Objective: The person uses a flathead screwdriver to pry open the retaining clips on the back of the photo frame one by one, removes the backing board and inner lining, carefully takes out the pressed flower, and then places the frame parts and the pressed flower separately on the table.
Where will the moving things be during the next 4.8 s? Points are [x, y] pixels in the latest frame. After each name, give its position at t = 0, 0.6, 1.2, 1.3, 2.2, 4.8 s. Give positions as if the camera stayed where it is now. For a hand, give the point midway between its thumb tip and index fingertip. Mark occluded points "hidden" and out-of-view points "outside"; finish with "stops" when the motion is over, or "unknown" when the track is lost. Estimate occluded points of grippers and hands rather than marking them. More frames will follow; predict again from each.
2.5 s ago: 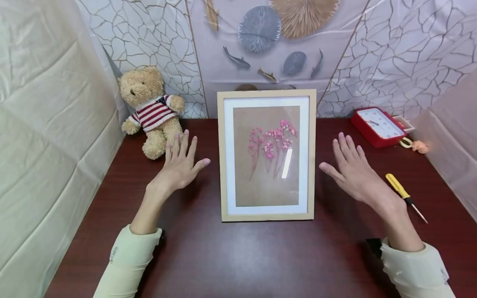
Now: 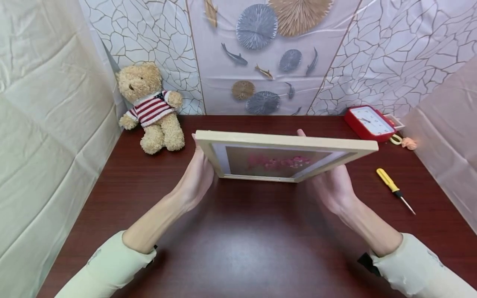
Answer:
wooden photo frame: [272, 161] [264, 188] [263, 193] [262, 193] [260, 189] [259, 186]
yellow-handled flathead screwdriver: [395, 190] [395, 190] [395, 190] [395, 190] [395, 190] [379, 178]
left hand: [216, 130] [211, 152] [219, 165] [221, 165] [226, 164] [235, 170]
right hand: [317, 134] [314, 150] [306, 156] [305, 155] [294, 155] [378, 175]

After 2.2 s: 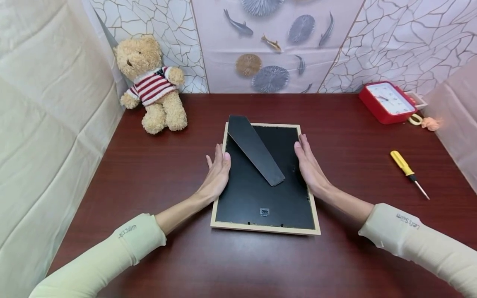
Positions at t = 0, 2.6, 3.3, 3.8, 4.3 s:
yellow-handled flathead screwdriver: [409, 173] [396, 164] [320, 147] [283, 161] [257, 177]
left hand: [230, 147] [240, 154] stops
right hand: [302, 138] [394, 160] [328, 146] [284, 165] [258, 178]

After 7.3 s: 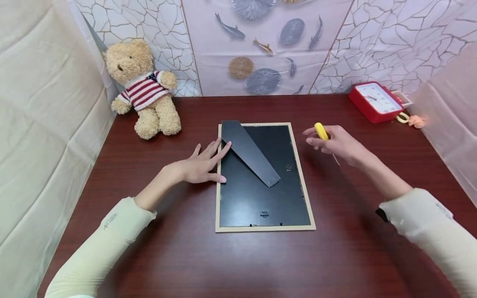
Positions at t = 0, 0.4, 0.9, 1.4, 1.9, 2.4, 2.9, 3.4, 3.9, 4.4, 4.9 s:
wooden photo frame: [260, 173] [260, 173] [260, 173] [261, 167] [258, 159] [264, 156] [269, 153] [273, 152] stops
yellow-handled flathead screwdriver: [326, 141] [312, 132] [310, 130] [326, 135] [337, 145] [342, 157] [345, 169] [350, 174] [334, 144] [287, 141] [247, 148]
left hand: [234, 160] [229, 190] [230, 205] [218, 184] [201, 168] [217, 153] [224, 147] [228, 142] [230, 145] [229, 153] [227, 157]
right hand: [308, 138] [293, 126] [292, 125] [307, 132] [320, 143] [331, 160] [333, 173] [338, 179] [330, 133] [282, 145] [247, 151]

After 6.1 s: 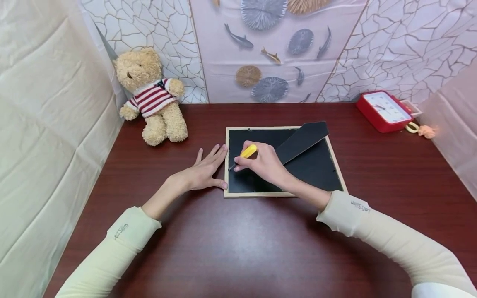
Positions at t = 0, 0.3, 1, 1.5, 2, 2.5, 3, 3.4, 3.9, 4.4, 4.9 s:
yellow-handled flathead screwdriver: [242, 157] [247, 157] [234, 154] [251, 141] [250, 138] [247, 136] [238, 134] [245, 133] [231, 131] [286, 98] [310, 121]
right hand: [242, 162] [246, 160] [235, 159] [249, 145] [249, 139] [246, 137] [237, 139] [242, 136] [231, 138] [275, 104] [302, 125]

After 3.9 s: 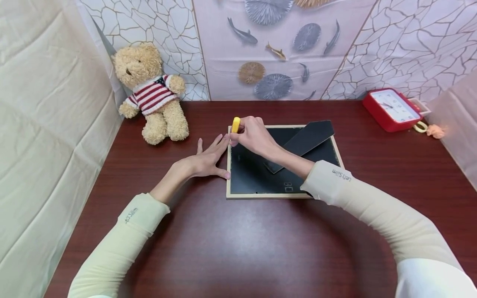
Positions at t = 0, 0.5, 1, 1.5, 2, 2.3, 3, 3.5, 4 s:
wooden photo frame: [283, 159] [283, 159] [284, 160] [281, 164] [282, 167] [282, 170] [287, 170] stops
yellow-handled flathead screwdriver: [234, 131] [291, 97] [315, 119] [327, 136] [334, 155] [338, 168] [350, 151] [302, 137] [277, 128]
left hand: [236, 155] [236, 162] [237, 180] [217, 161] [234, 149] [242, 148] [248, 142] [254, 141] [254, 141]
right hand: [234, 137] [279, 102] [306, 123] [318, 143] [327, 160] [330, 175] [339, 156] [297, 138] [276, 130]

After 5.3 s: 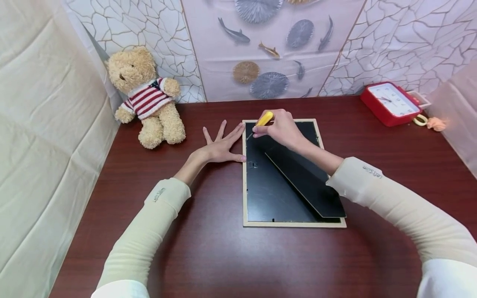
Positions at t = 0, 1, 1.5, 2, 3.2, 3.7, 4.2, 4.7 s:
yellow-handled flathead screwdriver: [260, 125] [256, 126] [253, 123] [257, 122] [250, 126] [264, 118] [278, 177] [273, 181]
left hand: [250, 141] [251, 142] [251, 141] [251, 142] [251, 141] [250, 154] [254, 188] [252, 190]
right hand: [260, 130] [257, 132] [254, 129] [256, 129] [254, 131] [263, 126] [276, 180] [273, 186]

